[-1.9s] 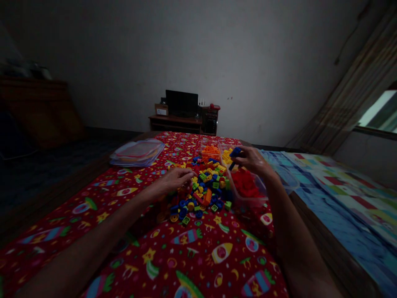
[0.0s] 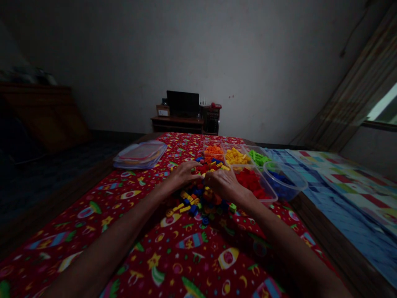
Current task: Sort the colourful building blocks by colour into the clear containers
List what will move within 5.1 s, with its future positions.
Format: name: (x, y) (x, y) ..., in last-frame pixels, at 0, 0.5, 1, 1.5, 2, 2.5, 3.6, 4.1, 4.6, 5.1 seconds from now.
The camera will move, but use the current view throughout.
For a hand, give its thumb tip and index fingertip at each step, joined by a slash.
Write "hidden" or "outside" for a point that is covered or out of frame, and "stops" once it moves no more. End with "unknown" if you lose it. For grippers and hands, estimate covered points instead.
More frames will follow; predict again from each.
left hand: (203, 176)/(203, 167) (180, 175)/(182, 177) (180, 191)/(185, 193) (186, 180)/(192, 179) (198, 180)/(202, 164) (201, 172)/(204, 166) (189, 177)/(190, 169) (195, 185)/(202, 177) (200, 184)/(203, 183) (196, 180)/(198, 174)
right hand: (208, 182)/(209, 184) (204, 187)/(201, 182) (209, 186)/(203, 183) (200, 195)/(197, 194) (203, 181)/(198, 180) (205, 182)/(199, 182) (224, 172)/(221, 174) (208, 189)/(201, 181) (209, 190)/(202, 183) (209, 188)/(206, 188)

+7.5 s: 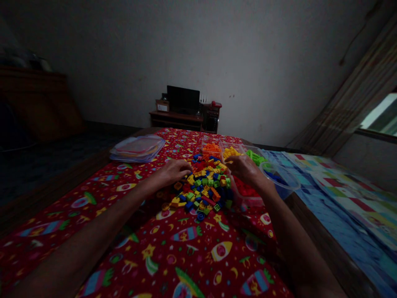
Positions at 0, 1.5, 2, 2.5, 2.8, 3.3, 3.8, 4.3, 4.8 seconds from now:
small bunch of green blocks: hidden hidden hidden hidden hidden (201, 174) (203, 172) (226, 154) (263, 147)
left hand: (191, 172)/(191, 173) (200, 170)/(200, 169) (184, 168)/(186, 164) (190, 180)/(193, 177) (191, 176)/(193, 177) (197, 183)/(199, 180) (203, 176)/(201, 175) (203, 171)/(199, 176) (187, 194)/(194, 189)
right hand: (230, 166)/(226, 167) (232, 169)/(229, 171) (224, 171)/(223, 172) (204, 192)/(202, 188) (210, 183)/(204, 179) (210, 183)/(205, 180) (205, 179)/(203, 175) (225, 162)/(224, 155) (263, 151)/(262, 146)

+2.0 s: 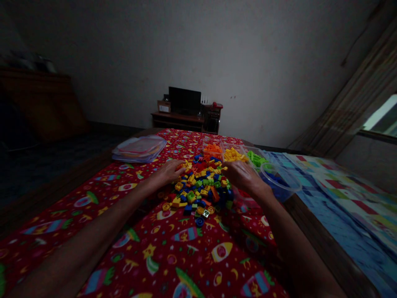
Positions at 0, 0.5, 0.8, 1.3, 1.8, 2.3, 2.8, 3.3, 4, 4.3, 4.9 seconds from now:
small bunch of green blocks: hidden hidden hidden (202, 175) (204, 172) (227, 155) (264, 148) hidden hidden hidden hidden
left hand: (185, 168)/(187, 164) (191, 180)/(193, 178) (192, 177)/(194, 178) (198, 184)/(200, 180) (204, 177)/(202, 176) (204, 171)/(199, 177) (188, 194)/(195, 189) (188, 196)/(196, 194) (191, 204)/(195, 199) (189, 195)/(194, 195) (202, 177)/(203, 167)
right hand: (225, 171)/(224, 173) (205, 193)/(203, 188) (211, 183)/(204, 180) (210, 183)/(205, 181) (205, 180)/(204, 175) (226, 162)/(225, 156) (264, 152)/(263, 147) (227, 160)/(225, 161) (222, 175)/(219, 177) (217, 183)/(215, 182) (204, 184)/(196, 180)

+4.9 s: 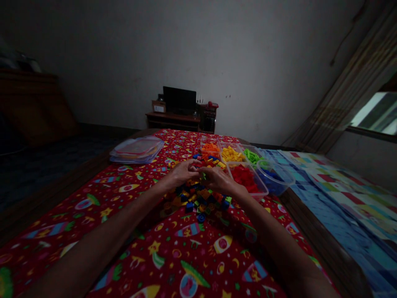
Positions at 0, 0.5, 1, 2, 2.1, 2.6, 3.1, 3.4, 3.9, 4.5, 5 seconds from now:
small green block: (203, 175) (243, 150) hidden hidden hidden hidden hidden hidden hidden hidden hidden
small bunch of yellow blocks: hidden hidden hidden hidden hidden hidden (199, 176) (200, 178) (233, 148) hidden hidden
left hand: (202, 175)/(202, 166) (196, 169)/(198, 171) (194, 170)/(197, 172) (182, 197)/(179, 175) (186, 189)/(184, 174) (190, 179)/(189, 177) (198, 179)/(199, 176) (199, 178)/(197, 173) (190, 174)/(194, 177) (192, 186)/(198, 181) (187, 180)/(194, 179)
right hand: (203, 182)/(196, 178) (242, 153)/(238, 149) (250, 144)/(247, 141) (210, 183)/(205, 175) (210, 181)/(205, 174) (206, 185)/(200, 181) (202, 184)/(193, 171) (201, 184)/(194, 180) (232, 151)/(230, 144) (210, 176)/(205, 176) (204, 192)/(196, 191)

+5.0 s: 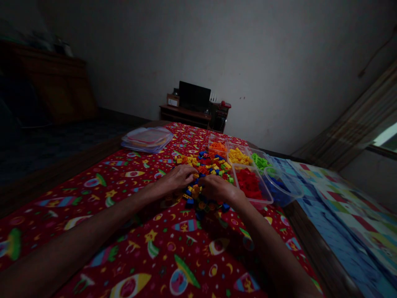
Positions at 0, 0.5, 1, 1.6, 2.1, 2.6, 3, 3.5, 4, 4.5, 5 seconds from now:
small blue blocks: hidden hidden hidden hidden (198, 174) (223, 159) hidden hidden hidden hidden hidden
left hand: (191, 176)/(198, 175) (189, 175)/(196, 176) (188, 184)/(192, 183) (194, 177)/(195, 178) (196, 173)/(196, 174) (195, 162)/(192, 169) (174, 156)/(177, 161) (178, 160)/(179, 157) unknown
right hand: (206, 190)/(198, 188) (211, 178)/(207, 178) (205, 183)/(203, 177) (206, 185)/(202, 182) (198, 182)/(190, 171) (221, 163)/(218, 163) (279, 169)/(276, 168) (243, 159)/(239, 158) (204, 183)/(203, 167) (216, 172)/(213, 172) (230, 161)/(227, 164)

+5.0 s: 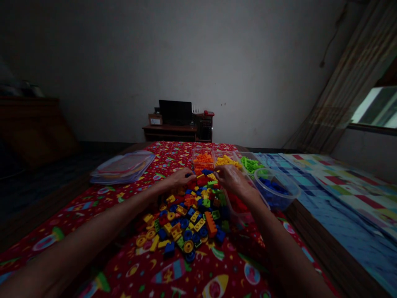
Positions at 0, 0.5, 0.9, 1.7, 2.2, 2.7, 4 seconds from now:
long blue block: hidden hidden hidden (198, 183) (204, 175) (206, 166) hidden
left hand: (197, 176)/(192, 180) (202, 167)/(204, 168) (208, 181)/(212, 181) (188, 182)/(192, 184) (190, 183)/(192, 186) (192, 186)/(194, 188) (191, 187)/(193, 174)
right hand: (215, 174)/(214, 177) (217, 173)/(216, 178) (216, 173)/(215, 177) (208, 191)/(203, 187) (211, 183)/(206, 179) (208, 177)/(210, 178) (203, 185)/(194, 178)

